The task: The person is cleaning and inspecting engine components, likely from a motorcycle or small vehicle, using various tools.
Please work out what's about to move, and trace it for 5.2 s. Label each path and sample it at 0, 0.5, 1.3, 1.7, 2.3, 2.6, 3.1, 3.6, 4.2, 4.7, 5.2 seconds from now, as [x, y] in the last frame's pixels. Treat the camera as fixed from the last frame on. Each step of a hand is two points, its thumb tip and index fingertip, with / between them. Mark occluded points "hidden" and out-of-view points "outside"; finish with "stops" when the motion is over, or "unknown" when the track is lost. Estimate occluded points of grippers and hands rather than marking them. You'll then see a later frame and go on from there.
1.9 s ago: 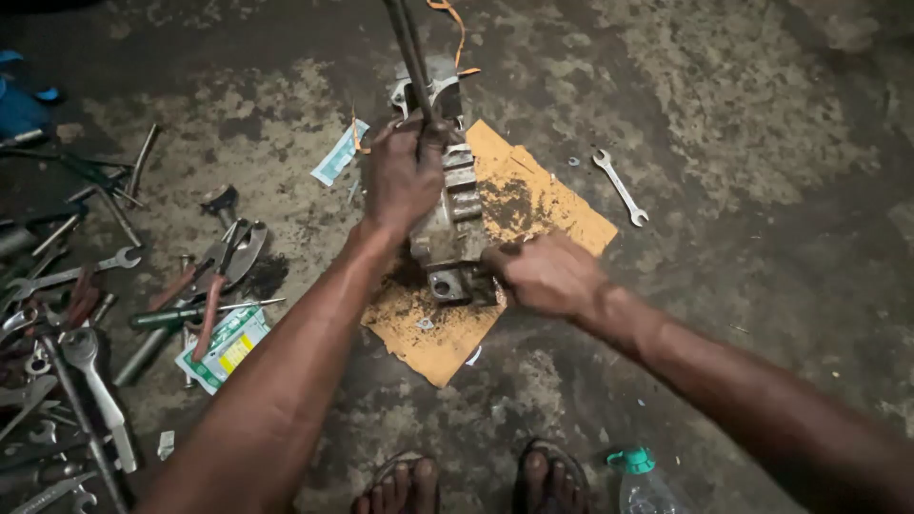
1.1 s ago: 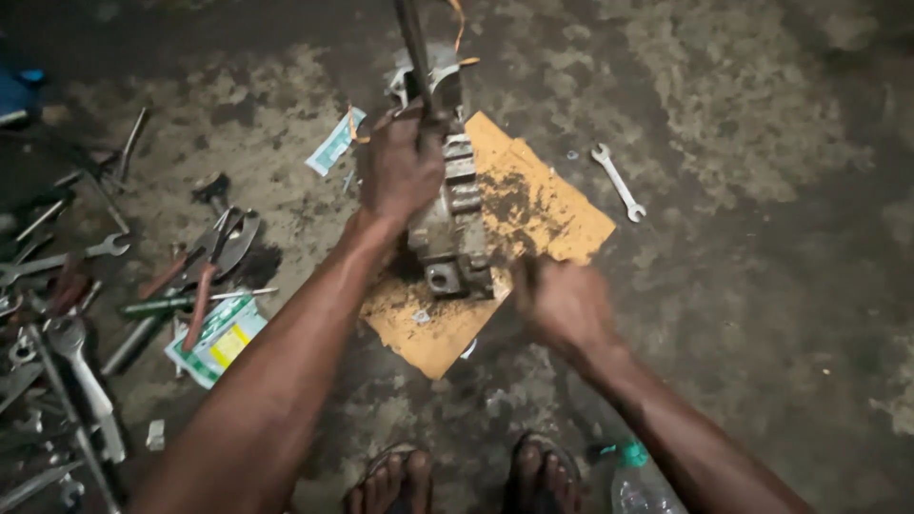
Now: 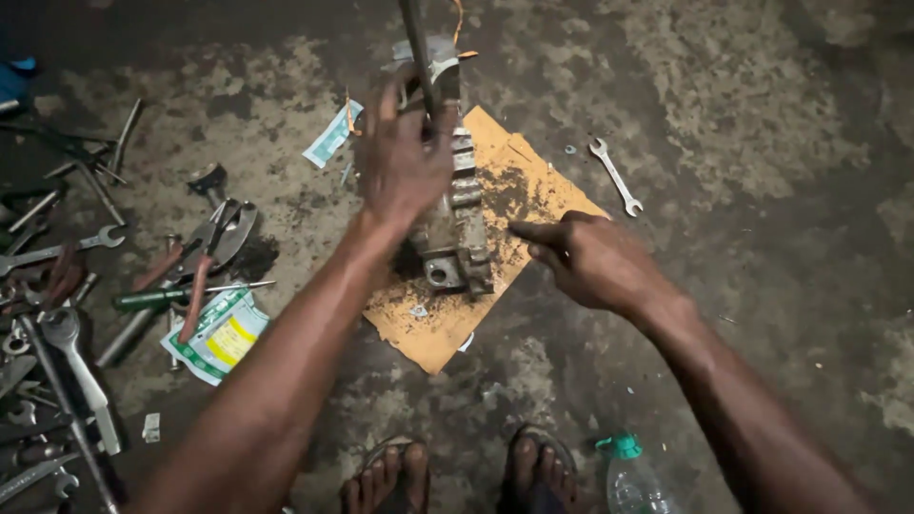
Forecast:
flat hacksaw blade scraper: [540, 236] [497, 256] [448, 230] [453, 241] [446, 246] [434, 249] [524, 253] [529, 226] [578, 193] [582, 149] [563, 157]
stained yellow cardboard sheet: [487, 234] [450, 239] [432, 243] [432, 243] [432, 243] [432, 243] [432, 243] [466, 249] [478, 242] [486, 230] [492, 230]
left hand: [451, 117]/[436, 125] [457, 96]/[453, 86] [455, 102]/[453, 81] [461, 109]/[451, 117] [458, 101]/[449, 95] [459, 101]/[453, 91] [482, 86]/[411, 17] [507, 99]/[500, 25] [457, 133]/[353, 40] [459, 133]/[341, 85] [461, 139]/[354, 91]
right hand: [534, 252]/[514, 230] [492, 279]/[468, 254] [449, 254]/[427, 245] [454, 256]/[439, 248] [469, 263]/[429, 256] [460, 268]/[458, 262] [527, 270]/[511, 227] [530, 233]/[535, 212] [575, 202]/[584, 186] [580, 139]/[589, 158] [569, 135]/[564, 140]

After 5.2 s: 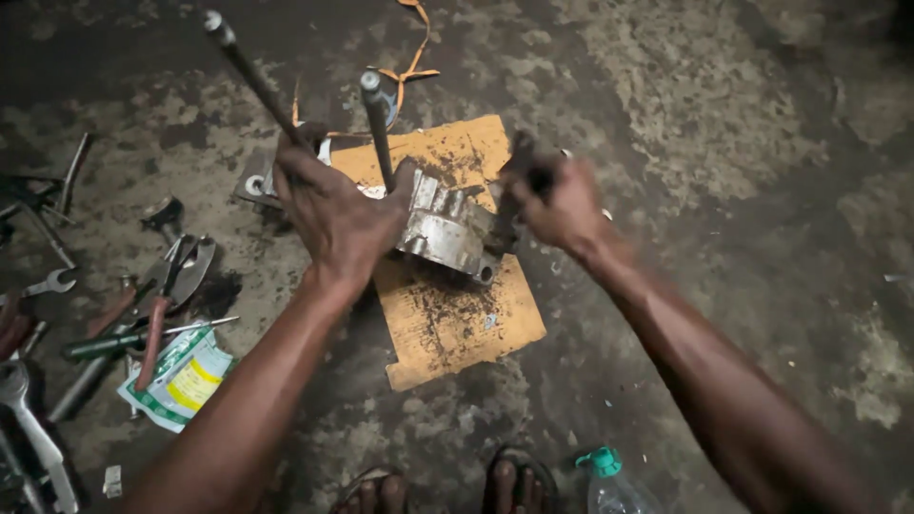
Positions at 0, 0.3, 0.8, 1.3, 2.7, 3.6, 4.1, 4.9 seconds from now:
flat hacksaw blade scraper: [514, 186] [518, 163] [515, 176] [531, 156] [518, 172] [516, 158] [504, 178] [518, 168]
left hand: [408, 173]/[288, 131] [410, 173]/[307, 137] [417, 172]/[309, 136] [417, 164]/[290, 129] [450, 274]/[470, 211] [466, 270]/[474, 211] stops
right hand: [518, 164]/[514, 169] [506, 169]/[521, 178] [504, 179]/[499, 183] [521, 164]/[511, 172] [513, 181]/[515, 168] [510, 168]/[508, 164] [511, 181]/[505, 171] [519, 161]/[517, 163]

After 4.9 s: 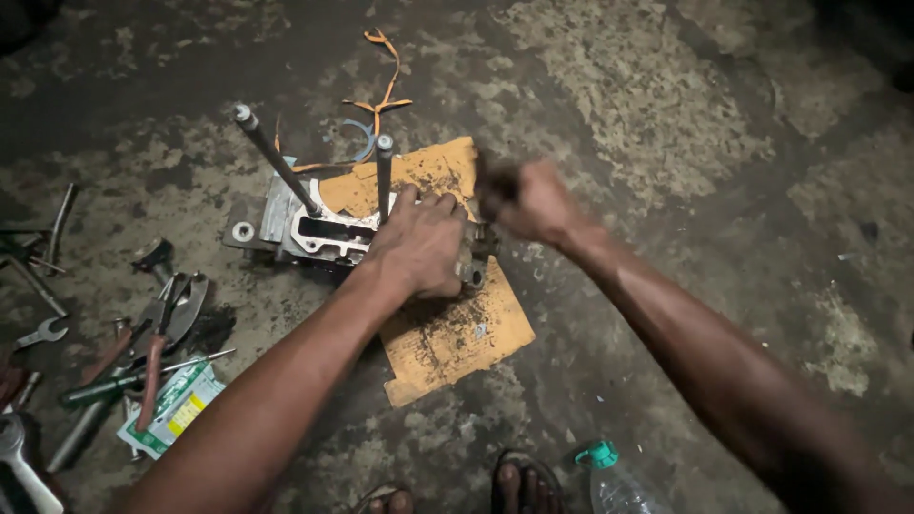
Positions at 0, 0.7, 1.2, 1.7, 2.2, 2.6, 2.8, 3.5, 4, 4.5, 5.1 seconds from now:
metal engine crankcase with two long studs: [371, 236] [368, 240] [361, 236] stops
flat hacksaw blade scraper: [486, 188] [553, 215] [521, 207] [501, 220] [504, 204] [513, 207] [484, 208] [508, 202] [524, 206] [496, 208] [522, 174]
stained yellow cardboard sheet: [434, 276] [438, 270] [431, 247] stops
left hand: [440, 286]/[446, 234] [436, 283]/[443, 221] [436, 264]/[425, 206] [433, 263]/[426, 208] [431, 261]/[429, 208] [438, 259]/[428, 207] [435, 259]/[427, 207] [434, 265]/[431, 210] [440, 250]/[431, 195] [429, 257]/[428, 201] [442, 259]/[432, 195]
right hand: [486, 182]/[484, 184] [521, 218]/[525, 215] [499, 211]/[512, 204] [490, 218]/[493, 215] [489, 207]/[490, 199] [493, 203]/[496, 196] [482, 204]/[477, 199] [501, 197]/[501, 181] [498, 203]/[501, 204] [488, 203]/[489, 203] [506, 183]/[517, 192]

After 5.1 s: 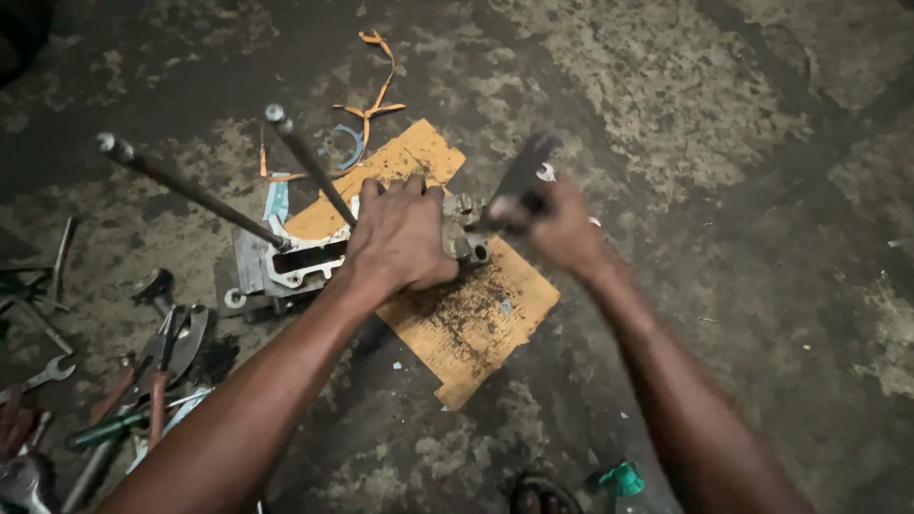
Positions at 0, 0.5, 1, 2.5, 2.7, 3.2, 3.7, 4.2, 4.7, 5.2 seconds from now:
flat hacksaw blade scraper: [517, 178] [477, 207] [482, 189] [464, 211] [445, 221] [430, 239] [439, 226] [458, 218] [450, 229] [448, 223]
stained yellow cardboard sheet: [427, 263] [427, 263] [427, 263] [416, 301] stops
left hand: [439, 271]/[425, 205] [433, 273]/[427, 214] [430, 276]/[425, 216] [391, 311]/[408, 215] [406, 314]/[419, 216] [416, 306]/[425, 216] [438, 316]/[436, 226] [448, 318]/[434, 239] [447, 318]/[438, 237] [451, 318]/[447, 229]
right hand: [500, 190]/[515, 197] [486, 205]/[487, 213] [487, 208]/[488, 212] [450, 221]/[463, 241] [436, 222]/[445, 231] [432, 238]/[441, 237] [443, 237]/[451, 238] [451, 229]/[461, 243] [452, 239]/[462, 249] [450, 231]/[458, 249]

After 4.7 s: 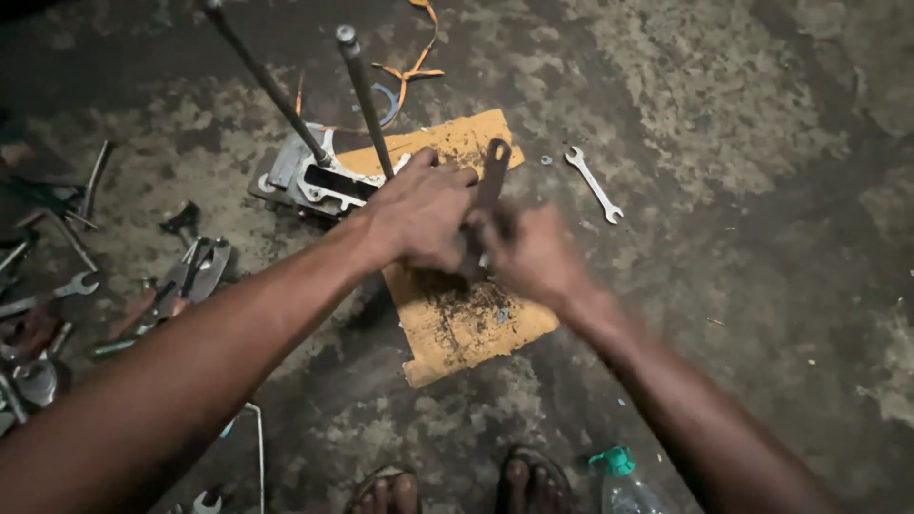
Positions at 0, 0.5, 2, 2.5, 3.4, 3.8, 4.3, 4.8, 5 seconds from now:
flat hacksaw blade scraper: [487, 196] [486, 188] [504, 194] [504, 187] [514, 185] [484, 190] [513, 169] [492, 203] [541, 166]
left hand: [473, 285]/[472, 203] [478, 285]/[483, 196] [473, 285]/[466, 197] [471, 278]/[474, 193] [477, 285]/[476, 194] [466, 279]/[470, 214] [474, 280]/[475, 225] [466, 269]/[476, 204] [466, 266]/[478, 183]
right hand: [488, 205]/[496, 218] [488, 197]/[492, 217] [500, 202]/[503, 210] [498, 205]/[499, 211] [497, 205]/[505, 231] [488, 213]/[478, 228] [494, 217]/[491, 237] [492, 230]/[490, 244] [514, 194]/[518, 215]

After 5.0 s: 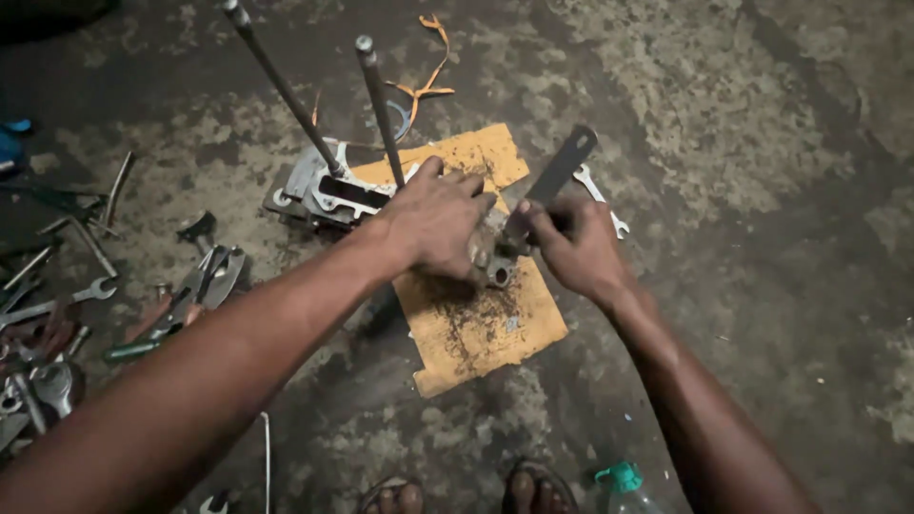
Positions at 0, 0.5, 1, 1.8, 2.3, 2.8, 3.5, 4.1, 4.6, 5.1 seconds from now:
metal engine crankcase with two long studs: [394, 210] [428, 219] [475, 178] [475, 187] [444, 188] [422, 178] [436, 188] [436, 182] [432, 184] [423, 187]
flat hacksaw blade scraper: [550, 183] [623, 200] [701, 105] [467, 61] [458, 75] [438, 41] [436, 57] [480, 13] [420, 74] [413, 89]
left hand: [475, 279]/[488, 198] [402, 225]/[416, 202] [472, 194]/[445, 79] [448, 210]/[460, 101] [445, 230]/[426, 119] [424, 203]/[409, 86] [458, 231]/[419, 101] [448, 235]/[414, 102] [443, 231]/[413, 102] [427, 226]/[421, 90]
right hand: [523, 210]/[527, 229] [585, 215]/[576, 237] [624, 142]/[614, 157] [442, 143]/[431, 119] [431, 160]/[429, 139] [412, 116]/[409, 106] [435, 116]/[436, 103] [425, 145]/[434, 121] [412, 156]/[423, 145] [419, 139]/[427, 120]

